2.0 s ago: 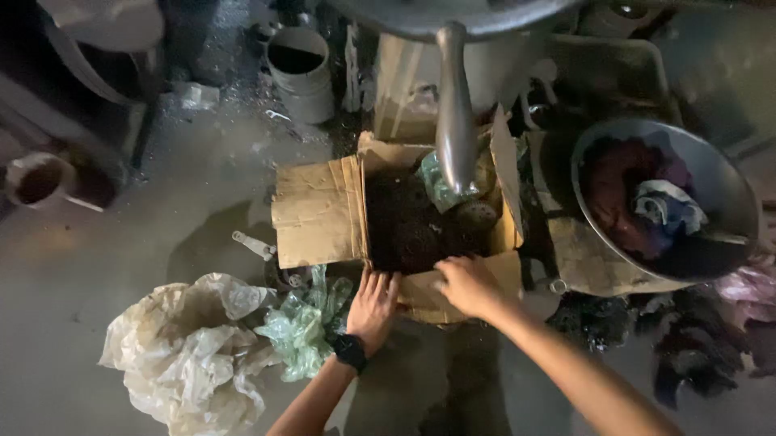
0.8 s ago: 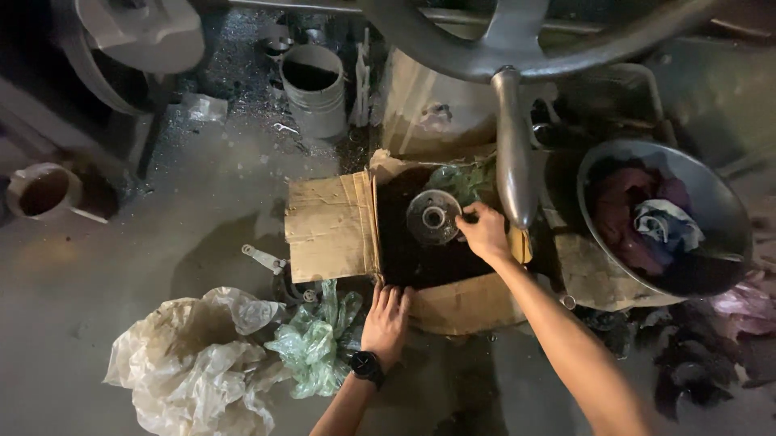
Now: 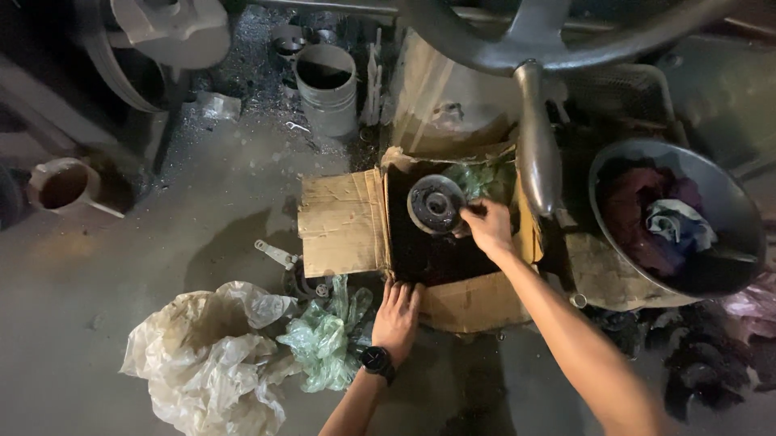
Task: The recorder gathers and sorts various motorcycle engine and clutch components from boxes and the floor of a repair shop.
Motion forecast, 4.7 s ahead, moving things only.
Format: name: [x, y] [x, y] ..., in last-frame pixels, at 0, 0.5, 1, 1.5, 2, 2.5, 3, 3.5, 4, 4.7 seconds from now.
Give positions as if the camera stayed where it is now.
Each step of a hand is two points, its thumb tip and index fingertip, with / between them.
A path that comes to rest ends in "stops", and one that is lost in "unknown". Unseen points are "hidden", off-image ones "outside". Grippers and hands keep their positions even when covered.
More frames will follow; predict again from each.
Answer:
round metal clutch drum: [435, 203] [433, 205] [448, 200] [437, 198] [426, 202] [411, 197] [405, 193] stops
clutch plate with three pins: hidden hidden hidden hidden hidden hidden hidden hidden [439, 227] [434, 253]
open cardboard box: [449, 233] [450, 231] [450, 229] [449, 229] [449, 231] [448, 238] [444, 235] [442, 236] [442, 232] [430, 237]
left hand: [413, 314]/[417, 283] [411, 309]/[415, 279] [411, 306]/[415, 277] [412, 308]/[415, 279] [412, 311]/[416, 282] [412, 310]/[416, 282] [409, 309]/[413, 279] [408, 310]/[413, 279] [407, 308]/[411, 277] [396, 247]/[421, 252]
right hand: [462, 209]/[464, 207] [461, 208]/[458, 207] [472, 207]/[465, 211] [466, 202]/[474, 198] [449, 206]/[454, 205] [431, 208]/[445, 214] [425, 240]/[427, 244] [423, 239]/[423, 242] [451, 234]/[464, 237] [465, 272]/[469, 258]

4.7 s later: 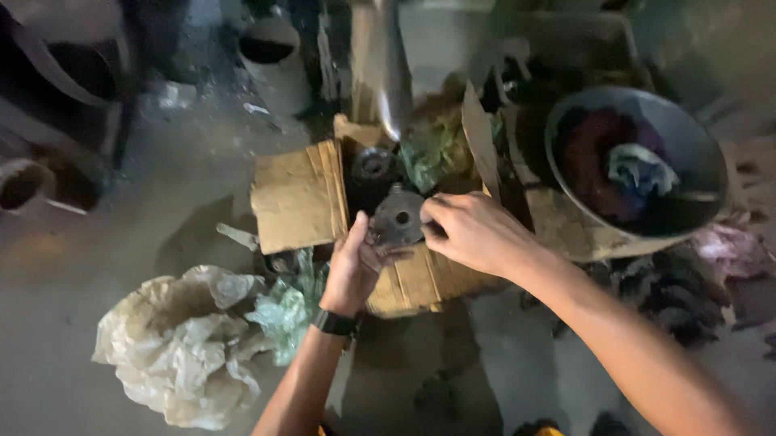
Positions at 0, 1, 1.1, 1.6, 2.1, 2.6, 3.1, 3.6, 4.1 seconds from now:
clutch plate with three pins: [399, 219] [394, 252] [396, 253] [399, 257] [430, 266] [427, 273] [422, 283] [419, 284] [414, 278]
dark curved clutch shoe: hidden hidden [563, 314] [577, 304] [497, 319] [479, 280] [481, 291] [481, 293] [481, 303]
left hand: [360, 217]/[388, 220] [380, 254]/[381, 253] [381, 257]/[381, 255] [383, 266]/[383, 268] [412, 282]/[411, 272] [415, 291]/[409, 287] [405, 294]/[407, 288] [402, 295]/[401, 295] [398, 284]/[400, 283]
right hand: [429, 235]/[433, 221] [531, 328]/[536, 324] [548, 309]/[564, 307] [567, 302]/[576, 305] [505, 297]/[498, 292] [478, 296]/[477, 272] [480, 307]/[476, 279] stops

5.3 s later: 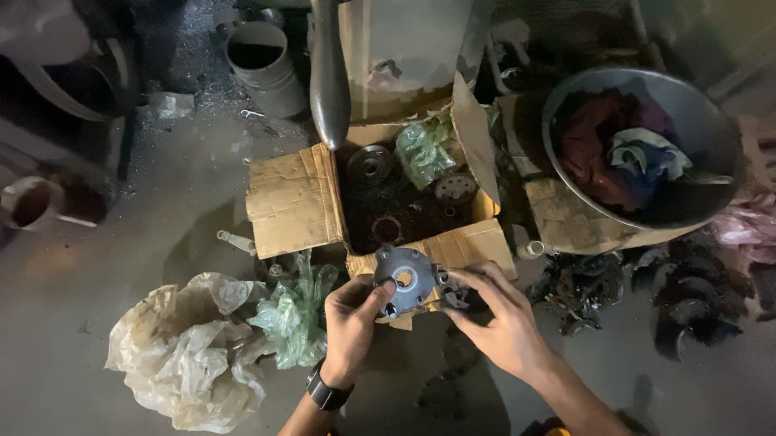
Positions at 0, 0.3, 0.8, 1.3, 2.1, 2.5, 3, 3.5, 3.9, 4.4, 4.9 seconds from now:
clutch plate with three pins: [404, 279] [403, 279] [404, 279] [396, 277] [385, 279] [397, 271] [454, 276] [414, 262] [387, 260] [387, 266] [403, 268]
dark curved clutch shoe: [452, 291] [452, 291] [453, 291] [605, 270] [528, 322] hidden hidden hidden hidden hidden hidden
left hand: [390, 286]/[391, 290] [391, 287]/[392, 288] [391, 287]/[391, 290] [379, 285]/[384, 285] [369, 284]/[371, 280] [377, 270]/[383, 274] [424, 264]/[436, 257] [397, 282]/[403, 269] [378, 271]/[379, 249] [381, 273]/[380, 250] [392, 275]/[396, 252]
right hand: [449, 314]/[452, 270] [447, 314]/[450, 269] [447, 314]/[450, 268] [588, 281]/[619, 253] [520, 330]/[523, 311] [554, 304]/[558, 290] [508, 284]/[509, 254] [591, 262]/[595, 243] [602, 320]/[604, 315] [561, 332]/[572, 333] [525, 324]/[530, 311]

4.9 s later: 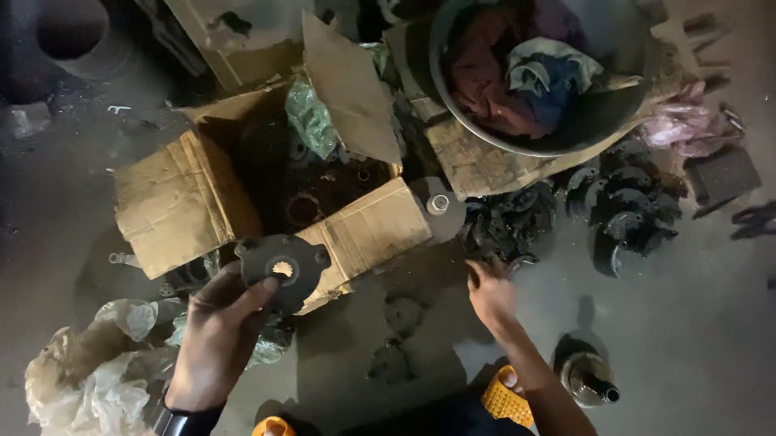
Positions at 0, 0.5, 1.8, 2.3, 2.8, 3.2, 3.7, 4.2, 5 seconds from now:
clutch plate with three pins: [281, 271] [301, 270] [293, 299] [305, 299] [281, 306] [284, 303] [308, 295] [309, 291] [314, 337]
curved clutch shoe with shiny edge: hidden hidden [384, 271] [397, 265] [381, 247] [378, 247] [396, 257] [396, 263] [408, 274]
left hand: [265, 284]/[271, 254] [283, 284]/[286, 256] [283, 316]/[278, 295] [290, 314]/[290, 294] [229, 310]/[286, 292] [234, 306]/[286, 290] [289, 314]/[296, 293] [293, 309]/[297, 288] [274, 382]/[281, 347]
right hand: [469, 275]/[472, 261] [468, 271]/[498, 255] [400, 283]/[392, 266] [399, 281]/[393, 253] [396, 243]/[384, 232] [397, 244]/[380, 233] [404, 263]/[390, 234] [406, 274]/[392, 240] [411, 283]/[400, 256]

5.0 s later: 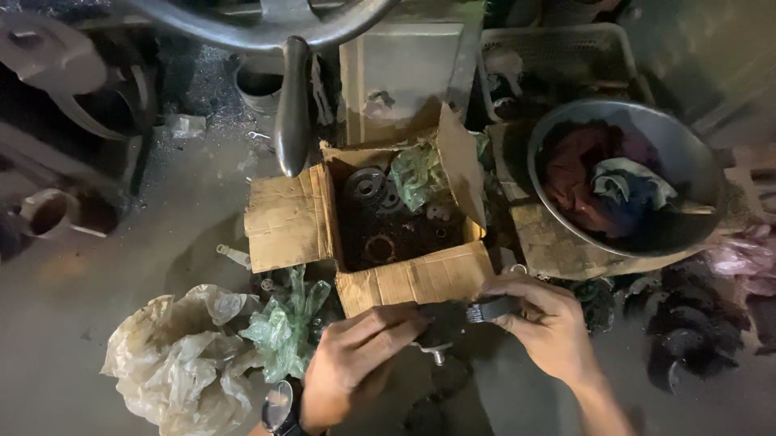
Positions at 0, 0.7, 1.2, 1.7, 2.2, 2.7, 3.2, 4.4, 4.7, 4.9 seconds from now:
clutch plate with three pins: [436, 325] [430, 320] [413, 298] [412, 297] [409, 296] [407, 296] [409, 296] [395, 276] [405, 276] [417, 286]
curved clutch shoe with shiny edge: [495, 308] [490, 307] [480, 299] [480, 302] [475, 299] [472, 300] [473, 299] [589, 340] hidden hidden
left hand: [390, 356]/[416, 322] [387, 357]/[412, 319] [397, 312]/[401, 297] [397, 308]/[400, 294] [393, 307]/[399, 293] [394, 305]/[397, 291] [394, 305]/[398, 291] [371, 281]/[382, 274] [378, 288]/[388, 271] [387, 298]/[396, 280]
right hand: [494, 316]/[492, 290] [487, 317]/[487, 291] [484, 317]/[488, 289] [486, 317]/[479, 298] [482, 317]/[476, 294] [480, 317]/[477, 293] [480, 316]/[474, 296] [571, 331]/[583, 329] [577, 320]/[594, 309] [536, 311]/[544, 291]

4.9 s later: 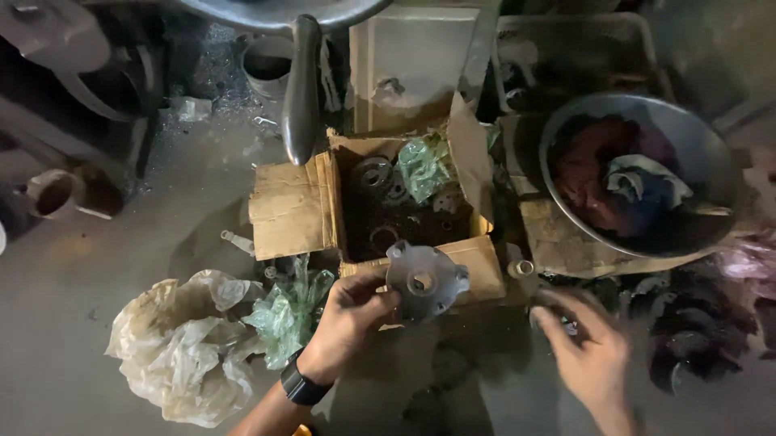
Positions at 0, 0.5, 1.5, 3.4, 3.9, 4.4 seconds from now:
clutch plate with three pins: [422, 282] [438, 298] [435, 307] outside outside outside
left hand: [391, 294]/[400, 275] [408, 309]/[416, 283] [411, 307]/[412, 292] unknown
right hand: [544, 312]/[552, 292] [484, 307]/[484, 288] [490, 277]/[474, 279] [763, 408]/[765, 404] outside outside

